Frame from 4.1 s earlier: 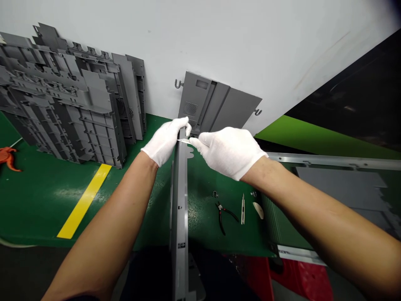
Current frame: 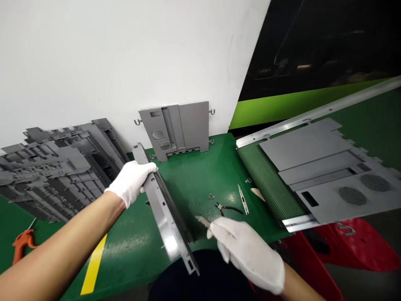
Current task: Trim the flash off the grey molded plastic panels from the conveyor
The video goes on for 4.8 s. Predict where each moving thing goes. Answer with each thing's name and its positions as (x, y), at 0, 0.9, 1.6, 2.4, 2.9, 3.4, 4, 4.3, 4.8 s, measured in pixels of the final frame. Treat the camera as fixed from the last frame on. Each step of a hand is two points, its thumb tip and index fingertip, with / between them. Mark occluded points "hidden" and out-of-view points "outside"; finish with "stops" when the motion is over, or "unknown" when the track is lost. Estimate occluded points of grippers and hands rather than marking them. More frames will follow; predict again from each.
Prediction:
grey molded plastic panel: (166, 213) (170, 234) (179, 225) (180, 226) (181, 226) (178, 226) (166, 216) stops
slim metal trimming knife: (213, 227) hidden hidden hidden hidden (209, 254) (171, 157) stops
left hand: (159, 169)/(149, 176) (162, 159)/(159, 156) (171, 156)/(168, 153) (172, 156)/(169, 154) (173, 155)/(170, 153) (171, 155)/(168, 153) (156, 140)/(162, 152) (156, 141)/(163, 153) (158, 142)/(166, 152)

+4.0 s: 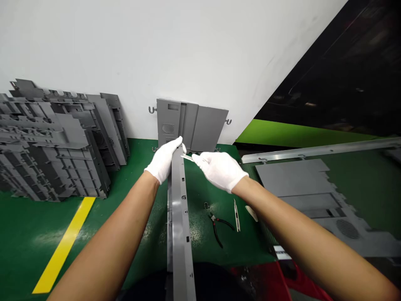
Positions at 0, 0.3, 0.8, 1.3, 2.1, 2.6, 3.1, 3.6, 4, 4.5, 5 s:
right hand: (195, 156)/(204, 172) (191, 152)/(203, 163) (193, 155)/(207, 162) (193, 156)/(207, 162) (194, 158)/(207, 164) (193, 159)/(209, 168) (191, 154)/(205, 161) (194, 155)/(207, 161) (192, 159)/(207, 165) (193, 155)/(208, 162) (194, 156)/(210, 162)

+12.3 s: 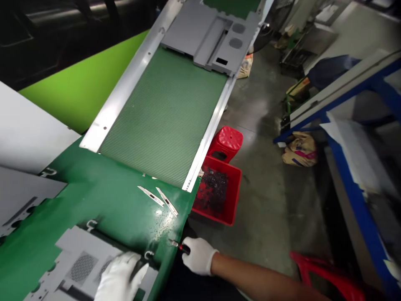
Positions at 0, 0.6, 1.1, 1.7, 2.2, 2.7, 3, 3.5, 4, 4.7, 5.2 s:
grey molded plastic panel: (81, 280) outside outside outside outside outside outside outside outside outside outside
black and red side cutters: (182, 247) (180, 259) (167, 260) (166, 256) (163, 256) (162, 255) (162, 255) (168, 252) (180, 255) (104, 234) (101, 234)
left hand: (144, 272)/(143, 267) (160, 236)/(151, 251) (156, 246)/(153, 248) (155, 247)/(154, 247) (153, 248)/(153, 247) (151, 250)/(151, 249) (149, 250)/(151, 248) (156, 234)/(155, 236) (102, 212)/(95, 214) (95, 223)/(97, 226) (91, 223)/(97, 225)
right hand: (186, 255)/(186, 253) (185, 266)/(184, 263) (175, 273)/(172, 264) (175, 260)/(175, 257) (174, 264)/(171, 259) (172, 258)/(170, 260) (175, 264)/(172, 256) (176, 259)/(176, 256) (176, 263)/(182, 268) (92, 241)/(114, 240) (91, 239)/(112, 240)

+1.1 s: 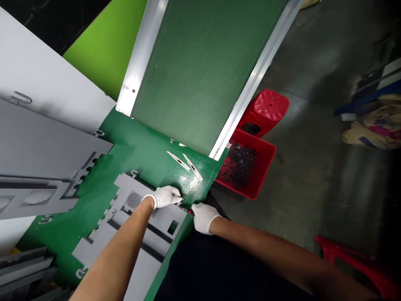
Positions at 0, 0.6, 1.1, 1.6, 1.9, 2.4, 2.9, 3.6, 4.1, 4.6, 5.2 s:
grey molded plastic panel: (128, 238) (130, 240) (129, 240) (129, 241) (129, 241) (127, 241) (140, 233) (135, 240) (132, 239) (133, 240) (129, 241)
black and red side cutters: (190, 212) (189, 209) (187, 208) (186, 207) (186, 207) (191, 206) (202, 210) (140, 185) (139, 184) stops
left hand: (181, 200)/(179, 201) (180, 201)/(179, 200) (179, 201)/(179, 200) (177, 202)/(177, 201) (176, 201)/(177, 201) (181, 191)/(180, 192) (137, 168)/(132, 169) (133, 175)/(135, 179) stops
right hand: (197, 222)/(195, 215) (197, 213)/(197, 211) (196, 216)/(194, 212) (195, 211)/(193, 212) (197, 216)/(195, 209) (198, 212)/(198, 211) (198, 215)/(204, 220) (133, 187)/(148, 190) (132, 186)/(147, 190) stops

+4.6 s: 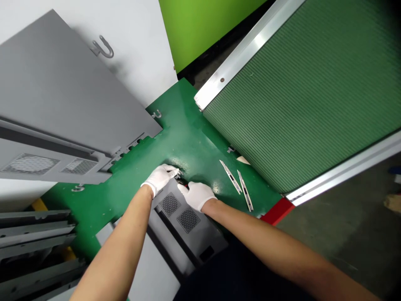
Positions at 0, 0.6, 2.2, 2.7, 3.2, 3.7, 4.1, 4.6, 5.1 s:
grey molded plastic panel: (163, 242) (161, 244) (174, 245) (168, 245) (164, 245) (178, 262) (182, 263) (181, 263) (181, 266)
black and red side cutters: (184, 182) (183, 181) (257, 230) (280, 230) (248, 238) (237, 235) (238, 234) stops
left hand: (180, 171)/(179, 174) (180, 174)/(181, 174) (221, 257)/(214, 234) unknown
right hand: (180, 184)/(189, 191) (180, 183)/(190, 189) (254, 222)/(253, 238) (283, 217)/(277, 230) (246, 240)/(250, 248) (236, 241)/(239, 239) (238, 239)/(240, 239) (236, 240)/(238, 239) (234, 241)/(240, 239)

